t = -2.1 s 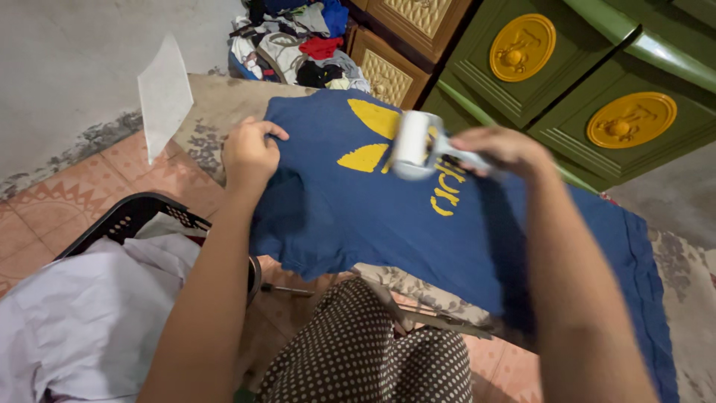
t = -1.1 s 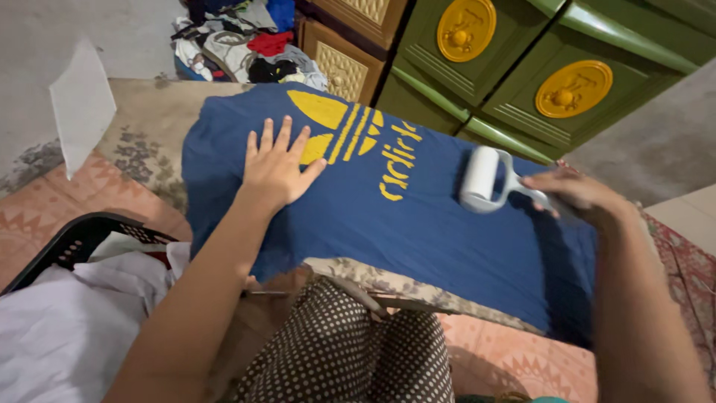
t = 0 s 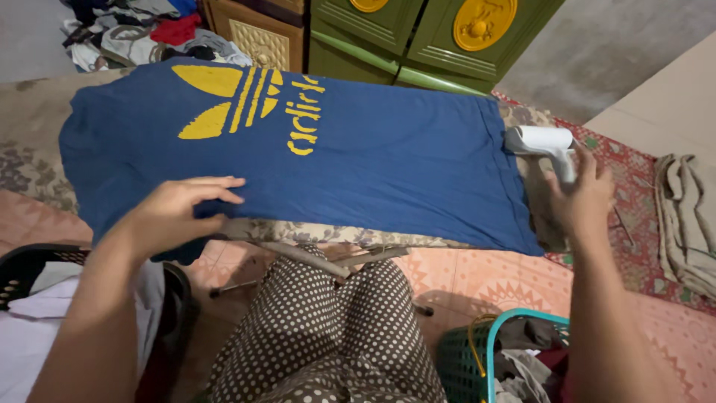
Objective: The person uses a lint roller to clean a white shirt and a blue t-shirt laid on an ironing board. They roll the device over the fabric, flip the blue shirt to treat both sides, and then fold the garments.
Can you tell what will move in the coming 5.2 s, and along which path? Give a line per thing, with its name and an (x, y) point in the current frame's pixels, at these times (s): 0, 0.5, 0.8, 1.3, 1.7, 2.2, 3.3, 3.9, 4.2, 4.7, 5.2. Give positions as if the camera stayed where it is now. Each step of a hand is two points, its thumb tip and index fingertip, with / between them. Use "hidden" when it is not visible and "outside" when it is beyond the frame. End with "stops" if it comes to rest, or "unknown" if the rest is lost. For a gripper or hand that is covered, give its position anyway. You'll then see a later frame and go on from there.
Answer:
blue t-shirt with yellow logo: (302, 154) (297, 155) (317, 185) (308, 174) (308, 174) (308, 174) (323, 158) (308, 150) (319, 153) (308, 161) (310, 165)
white lint roller: (555, 151) (557, 148) (557, 148) (525, 130) (326, 154) (501, 170) (257, 87) (319, 80) (195, 69) (513, 116) (558, 147)
left hand: (228, 226)/(241, 199) (225, 195)/(223, 196) (246, 269)/(237, 262) (283, 166)/(277, 138) (274, 165)/(272, 137) (285, 174)/(267, 140) (126, 82)/(115, 84) (149, 91)/(122, 86) (128, 89)/(124, 83) (201, 112)/(140, 95) (205, 143)/(170, 113)
right hand: (551, 176)/(574, 154) (477, 219)/(479, 217) (499, 274)/(493, 268) (534, 149)/(529, 148) (350, 147)/(349, 158) (515, 162)/(510, 172) (271, 85)/(273, 94) (337, 74)/(332, 81) (224, 70)/(227, 78) (542, 122)/(531, 137) (489, 175)/(507, 177)

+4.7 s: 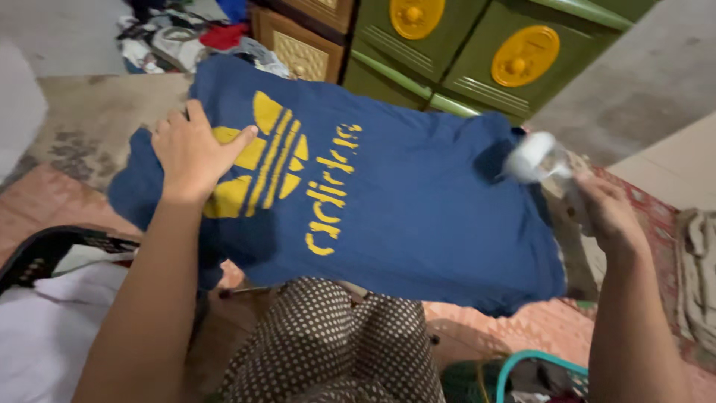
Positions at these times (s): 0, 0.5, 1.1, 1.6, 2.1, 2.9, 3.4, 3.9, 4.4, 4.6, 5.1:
blue t-shirt with yellow logo: (349, 193) (357, 200) (371, 218) (352, 212) (358, 207) stops
white lint roller: (554, 170) (605, 210) (605, 210) (605, 210) (605, 210) (610, 209) (382, 148) (459, 165) (454, 167) (544, 195) (437, 156)
left hand: (250, 132)/(197, 110) (249, 162)/(221, 130) (272, 169)/(257, 126) (301, 134)/(293, 108) (302, 115)/(281, 93) (320, 177)/(305, 140) (291, 159)/(264, 123) (314, 183)/(295, 142) (389, 210)/(361, 163) (389, 211)/(359, 165) (397, 219)/(359, 167)
right hand: (581, 179)/(567, 191) (524, 226)/(542, 230) (528, 237)/(536, 231) (511, 149)/(513, 141) (525, 161)/(520, 148) (588, 212)/(622, 208) (392, 150)/(387, 155) (469, 161)/(466, 168) (470, 166)/(465, 169) (546, 189)/(542, 195) (451, 158)/(451, 167)

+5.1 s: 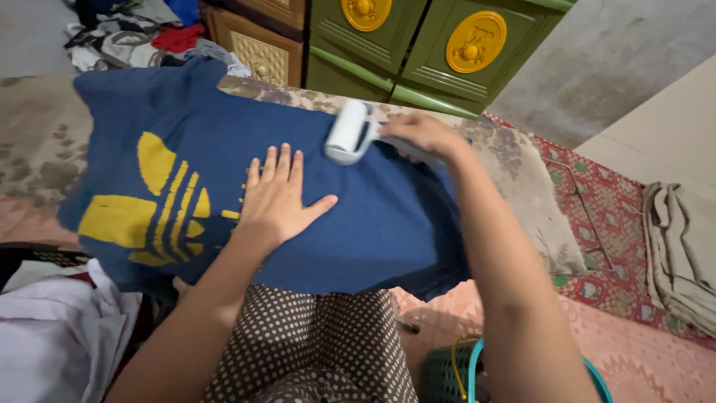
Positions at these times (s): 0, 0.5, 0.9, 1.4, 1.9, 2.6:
blue t-shirt with yellow logo: (274, 190) (274, 190) (287, 181) (290, 183) (280, 183) (291, 193)
white lint roller: (373, 132) (465, 143) (204, 109) (296, 110) (501, 142) (512, 163)
left hand: (333, 198)/(292, 149) (256, 151)/(212, 106) (102, 104)/(90, 103) (103, 112)/(65, 101) (174, 122)/(163, 103) (174, 139)/(154, 104)
right hand: (390, 134)/(394, 144) (480, 148)/(475, 153) (214, 106)/(221, 115) (308, 107)/(320, 119) (513, 141)/(528, 137) (458, 165)/(470, 139)

